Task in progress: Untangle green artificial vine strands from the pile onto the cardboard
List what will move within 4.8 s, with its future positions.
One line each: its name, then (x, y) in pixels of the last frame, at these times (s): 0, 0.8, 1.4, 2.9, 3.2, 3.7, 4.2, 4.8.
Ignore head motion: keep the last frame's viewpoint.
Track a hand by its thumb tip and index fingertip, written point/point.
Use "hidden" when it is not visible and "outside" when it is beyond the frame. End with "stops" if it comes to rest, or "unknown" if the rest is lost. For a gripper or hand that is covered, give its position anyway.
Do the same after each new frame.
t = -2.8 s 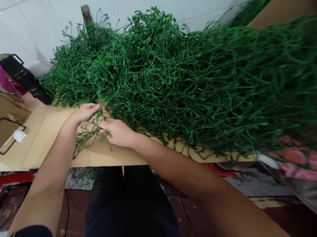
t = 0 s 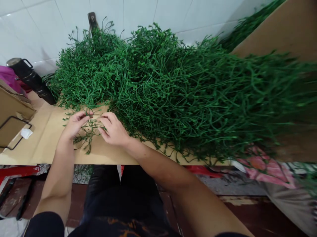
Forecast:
small bunch of green artificial vine strands: (88, 130) (91, 127) (88, 122) (72, 121) (78, 121) (80, 123) (76, 121) (82, 122)
left hand: (92, 116)/(92, 114) (91, 119)/(90, 120) (88, 114)/(89, 116) (83, 113)/(84, 116) (88, 114)/(89, 117) (95, 118)/(96, 121) (87, 114)/(87, 117) (94, 116)/(94, 120)
right hand: (99, 128)/(96, 121) (106, 125)/(105, 115) (106, 124)/(111, 127) unknown

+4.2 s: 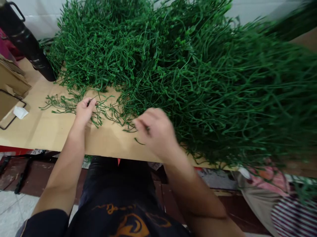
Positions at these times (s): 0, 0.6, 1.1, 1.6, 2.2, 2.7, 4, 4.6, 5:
small bunch of green artificial vine strands: (80, 106) (89, 108) (80, 106) (84, 106) (90, 109) (75, 107) (91, 109) (84, 108) (87, 109)
left hand: (93, 99)/(94, 102) (103, 103)/(102, 107) (96, 99)/(97, 102) (101, 98)/(100, 105) (106, 104)/(105, 108) (89, 95)/(90, 101) (107, 109)/(111, 107) (101, 101)/(101, 102) (103, 104)/(104, 104)
right hand: (135, 124)/(136, 131) (110, 113)/(111, 113) (102, 135)/(105, 140) (161, 106)/(162, 97) (109, 118)/(115, 121) (101, 153)/(107, 157) (114, 103)/(112, 102) (108, 111)/(106, 109) (107, 108)/(112, 115)

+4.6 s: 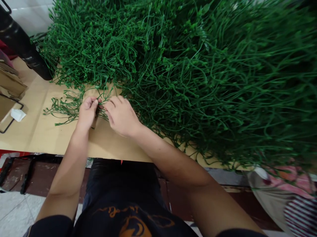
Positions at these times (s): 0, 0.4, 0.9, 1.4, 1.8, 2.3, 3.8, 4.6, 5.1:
small bunch of green artificial vine strands: (82, 109) (85, 109) (83, 108) (77, 109) (81, 109) (85, 109) (86, 111) (84, 110) (73, 107)
left hand: (100, 100)/(100, 101) (102, 103)/(104, 103) (103, 99)/(102, 103) (91, 94)/(92, 98) (101, 94)/(99, 100) (106, 99)/(101, 106) (113, 105)/(108, 109) (104, 99)/(102, 103) (90, 91)/(89, 98)
right hand: (108, 111)/(105, 109) (106, 108)/(112, 115) (101, 123)/(109, 127) (88, 163)/(103, 167) (133, 112)/(142, 126) (161, 96)/(162, 81) (104, 110)/(113, 116) (105, 115)/(113, 121) (99, 146)/(107, 150)

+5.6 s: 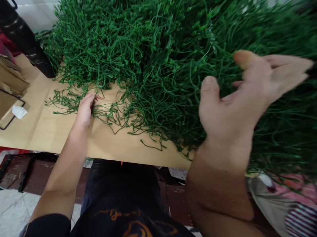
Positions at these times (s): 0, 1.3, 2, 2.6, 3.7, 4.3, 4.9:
small bunch of green artificial vine strands: (81, 105) (85, 109) (84, 108) (78, 107) (86, 108) (88, 108) (85, 110)
left hand: (96, 90)/(101, 100) (104, 102)/(103, 110) (103, 102)/(101, 107) (94, 94)/(95, 99) (108, 93)/(105, 102) (108, 94)/(105, 103) (110, 97)/(107, 104)
right hand: (154, 105)/(146, 108) (111, 106)/(113, 111) (107, 109)/(117, 115) (96, 141)/(108, 148) (107, 104)/(109, 107) (112, 102)/(116, 105) (107, 113)/(115, 117)

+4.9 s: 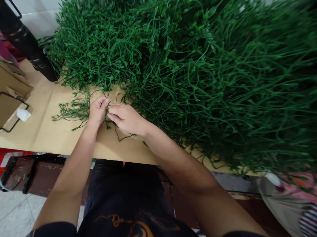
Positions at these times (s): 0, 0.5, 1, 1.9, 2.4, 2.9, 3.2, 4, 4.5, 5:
small bunch of green artificial vine strands: (87, 112) (80, 112) (84, 112) (90, 114) (90, 114) (90, 115) (88, 116) (81, 114) (83, 114) (73, 115)
left hand: (111, 98)/(108, 105) (100, 96)/(100, 102) (106, 94)/(105, 104) (116, 109)/(115, 109) (117, 104)/(113, 108) (116, 106)/(115, 111) (119, 109)/(119, 115) (98, 90)/(104, 101) (98, 91)/(105, 98) (85, 93)/(87, 98)
right hand: (108, 114)/(116, 118) (107, 136)/(112, 144) (128, 112)/(129, 108) (117, 109)/(122, 112) (124, 105)/(127, 113) (124, 104)/(126, 115) (120, 108)/(127, 120) (206, 79)/(194, 76) (101, 112)/(103, 111) (94, 139)/(94, 143)

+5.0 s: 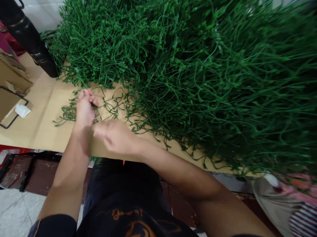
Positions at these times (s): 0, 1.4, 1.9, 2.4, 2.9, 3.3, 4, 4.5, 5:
small bunch of green artificial vine strands: (75, 112) (69, 111) (77, 108) (94, 102) (99, 111) (102, 109) (98, 108) (85, 105) (90, 105)
left hand: (88, 89)/(90, 95) (77, 86)/(82, 95) (83, 83)/(88, 88) (91, 68)/(99, 74) (91, 65)/(104, 73) (120, 94)/(117, 98) (113, 95)/(110, 99) (96, 82)/(94, 93) (97, 83)/(104, 90)
right hand: (97, 137)/(96, 141) (94, 139)/(93, 143) (205, 81)/(196, 68) (106, 112)/(107, 105) (107, 106)/(112, 111) (112, 96)/(117, 101) (116, 103)/(121, 111) (133, 102)/(135, 112) (118, 95)/(118, 94)

